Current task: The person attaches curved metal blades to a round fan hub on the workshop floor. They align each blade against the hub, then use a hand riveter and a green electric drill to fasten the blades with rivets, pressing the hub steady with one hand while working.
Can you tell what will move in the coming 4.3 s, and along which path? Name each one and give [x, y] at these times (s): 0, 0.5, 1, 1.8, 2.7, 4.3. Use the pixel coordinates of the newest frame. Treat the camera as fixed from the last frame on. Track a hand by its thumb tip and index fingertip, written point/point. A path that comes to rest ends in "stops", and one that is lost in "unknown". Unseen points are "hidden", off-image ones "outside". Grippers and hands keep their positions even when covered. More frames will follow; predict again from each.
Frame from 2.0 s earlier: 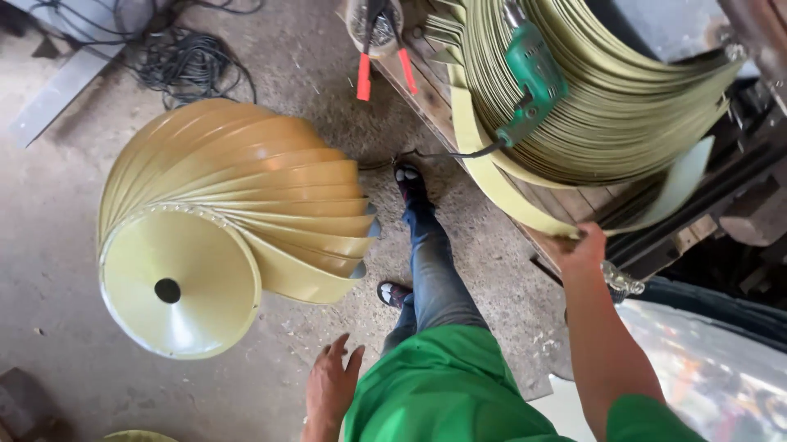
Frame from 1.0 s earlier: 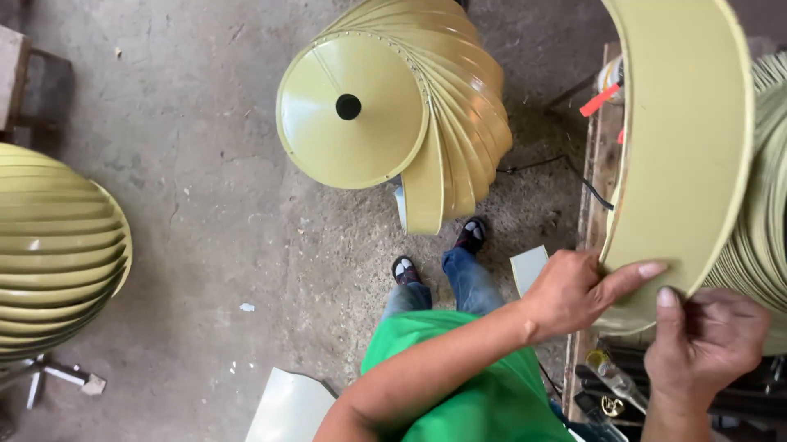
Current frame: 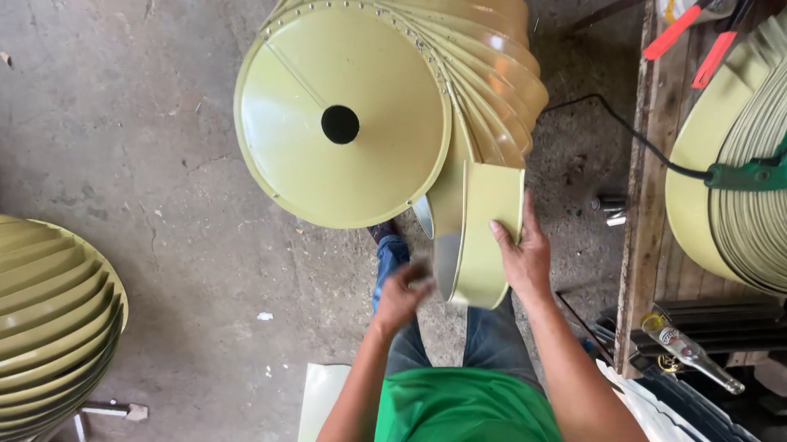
curved pale yellow metal blade: [487, 243] [472, 217] [460, 223] [453, 223] [448, 214] [454, 213]
round yellow fan hub with blades: [379, 104] [379, 104] [379, 104] [385, 129] [388, 115] [391, 121]
left hand: [428, 285]/[423, 265] [448, 199]/[428, 187] [441, 238]/[443, 252] [382, 208]/[389, 199] [396, 230]/[404, 252] [380, 27]/outside
right hand: [493, 225]/[526, 189] [478, 209]/[506, 176] [473, 216]/[497, 185] [462, 196]/[482, 164] [455, 171]/[469, 140] [470, 160]/[480, 136]

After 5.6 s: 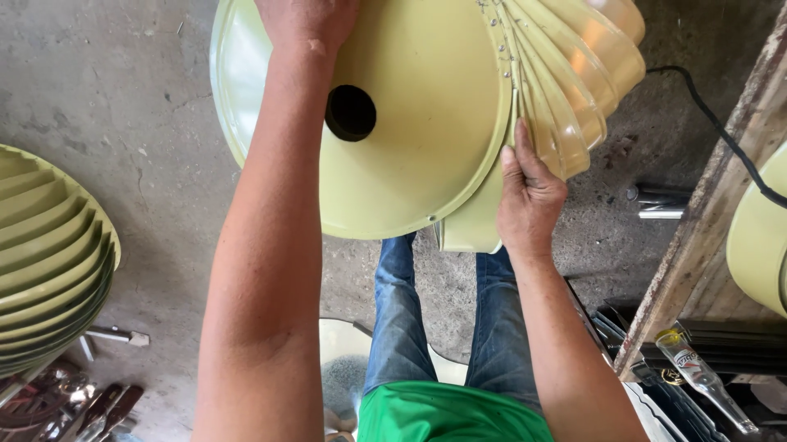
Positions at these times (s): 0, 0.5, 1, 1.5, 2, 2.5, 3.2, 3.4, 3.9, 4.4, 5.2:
curved pale yellow metal blade: [473, 225] [469, 218] [472, 222] [469, 213] [469, 215] [478, 230] [476, 222] [480, 227] [491, 215] [490, 215] [500, 190]
round yellow fan hub with blades: hidden hidden [408, 85] [403, 83] [403, 78] [419, 63] [412, 72] [413, 74] [417, 70] [419, 65] [406, 54]
right hand: [503, 155]/[517, 127] [497, 151]/[511, 122] [504, 151]/[519, 121] [556, 210]/[557, 200] [501, 198]/[511, 189] [459, 178]/[499, 68] [455, 184]/[479, 74] [455, 184]/[481, 74] [517, 68]/outside [553, 40]/outside outside

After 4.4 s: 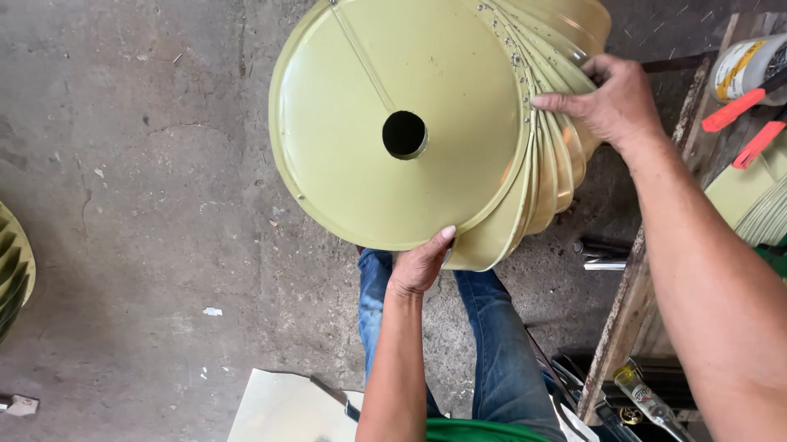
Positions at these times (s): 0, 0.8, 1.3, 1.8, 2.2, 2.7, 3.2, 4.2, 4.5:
curved pale yellow metal blade: [489, 238] [495, 219] [498, 224] [493, 225] [493, 223] [503, 215] [510, 215] [502, 217] [502, 217]
round yellow fan hub with blades: [430, 115] [419, 106] [420, 105] [416, 114] [417, 116] [437, 92] [447, 74] [440, 90] [442, 102]
green electric drill: [775, 258] [775, 258] [775, 258] [775, 258] [775, 258] [775, 258] [775, 258] outside outside
left hand: [449, 230]/[440, 197] [456, 214]/[448, 190] [462, 217]/[446, 187] [454, 225]/[438, 194] [454, 226]/[439, 196] [482, 219]/[458, 178] [502, 171]/[481, 36] [483, 188]/[458, 58] [499, 189]/[455, 65]
right hand: [540, 108]/[574, 84] [519, 76]/[558, 37] [516, 78]/[551, 38] [511, 93]/[557, 45] [496, 151]/[595, 56] [489, 162]/[563, 88] [501, 151]/[565, 95] outside/[781, 262] outside

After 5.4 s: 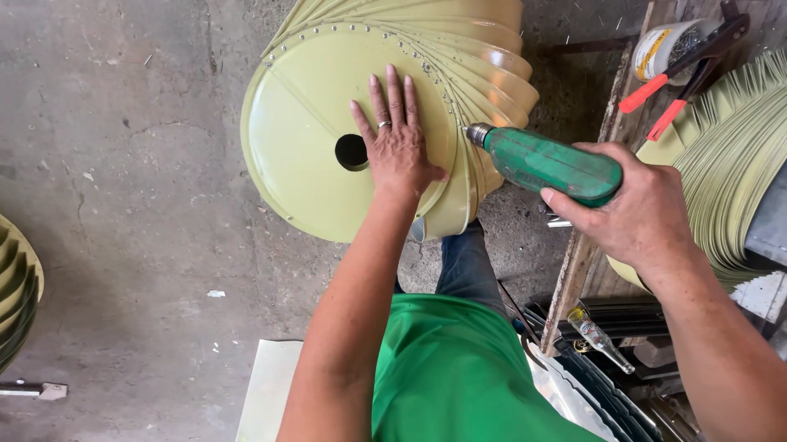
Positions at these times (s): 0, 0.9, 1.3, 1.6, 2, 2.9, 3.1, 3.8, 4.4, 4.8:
green electric drill: [547, 166] [528, 158] [521, 157] [509, 146] [501, 141] [490, 139] stops
right hand: [547, 196]/[579, 153] [537, 193]/[568, 151] [531, 191]/[562, 148] [522, 183]/[547, 136] [514, 177]/[542, 137] [507, 175]/[533, 131] [506, 176]/[532, 131] [506, 178]/[532, 137] stops

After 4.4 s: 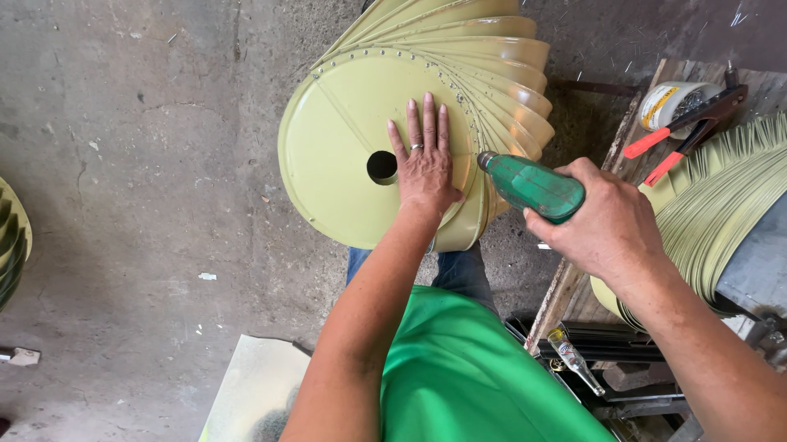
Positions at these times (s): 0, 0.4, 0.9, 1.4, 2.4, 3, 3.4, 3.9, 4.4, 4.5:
green electric drill: [532, 187] [535, 186] [532, 187] [533, 188] [541, 189] [549, 194] [534, 190] [525, 183] stops
right hand: [529, 215]/[557, 179] [529, 214]/[560, 181] [529, 214]/[558, 181] [529, 213]/[558, 182] [537, 218]/[567, 184] [544, 222]/[577, 187] [528, 220]/[560, 183] [525, 214]/[551, 175] stops

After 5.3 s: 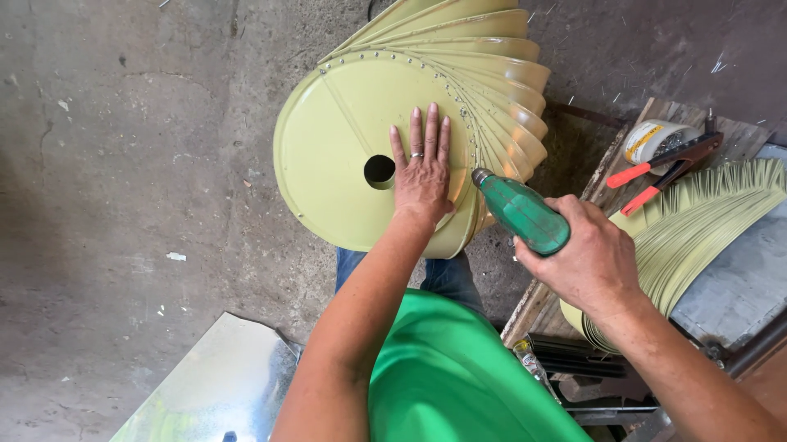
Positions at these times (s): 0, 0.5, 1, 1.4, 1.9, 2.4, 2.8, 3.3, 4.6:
left hand: [449, 211]/[443, 118] [449, 213]/[442, 119] [444, 213]/[438, 118] [443, 213]/[436, 117] [443, 205]/[438, 114] [440, 201]/[439, 114] [440, 198]/[440, 114] [439, 197]/[440, 114] [447, 195]/[441, 108]
right hand: [519, 242]/[546, 208] [519, 247]/[546, 212] [524, 257]/[555, 221] [518, 252]/[553, 216] [511, 243]/[544, 210] [512, 241]/[544, 206] [509, 245]/[541, 209] [509, 242]/[540, 206] [506, 239]/[535, 201]

